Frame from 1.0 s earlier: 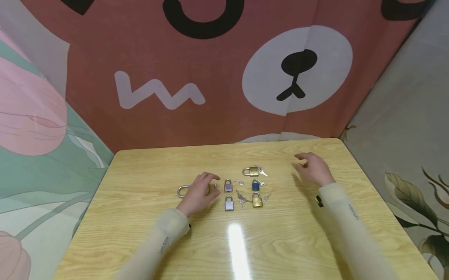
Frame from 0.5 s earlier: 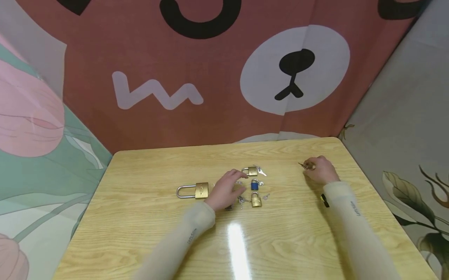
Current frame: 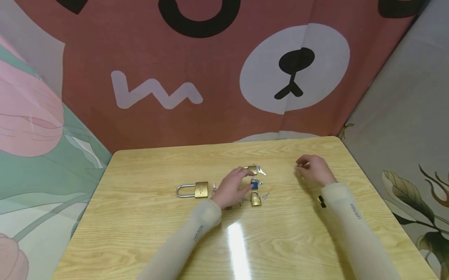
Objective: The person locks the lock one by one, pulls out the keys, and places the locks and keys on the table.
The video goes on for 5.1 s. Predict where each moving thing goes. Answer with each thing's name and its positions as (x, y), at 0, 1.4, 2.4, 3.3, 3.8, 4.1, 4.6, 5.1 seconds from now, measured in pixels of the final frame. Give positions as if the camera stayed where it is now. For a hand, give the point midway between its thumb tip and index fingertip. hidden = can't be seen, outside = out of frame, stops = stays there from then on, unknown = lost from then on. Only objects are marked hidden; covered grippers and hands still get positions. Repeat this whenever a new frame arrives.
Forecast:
small brass padlock: hidden (236, 176) (236, 172) (235, 174) (238, 174) (237, 172) (222, 168) (221, 168)
small silver key: (298, 166) (241, 178) hidden hidden (244, 174) (242, 172) (248, 166) (238, 169)
left hand: (255, 181) (240, 172) (235, 172) (234, 177) (238, 176) (238, 175) (225, 170) (223, 170)
right hand: (298, 166) (238, 178) (240, 172) (241, 177) (240, 174) (242, 173) (249, 168) (238, 169)

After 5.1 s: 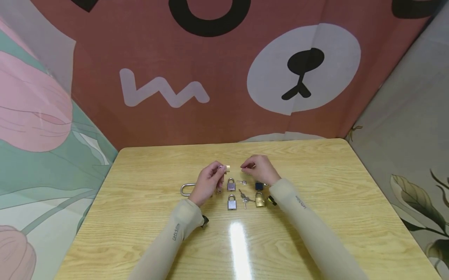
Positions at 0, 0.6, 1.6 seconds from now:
right hand: (244, 169) (239, 169) (230, 166)

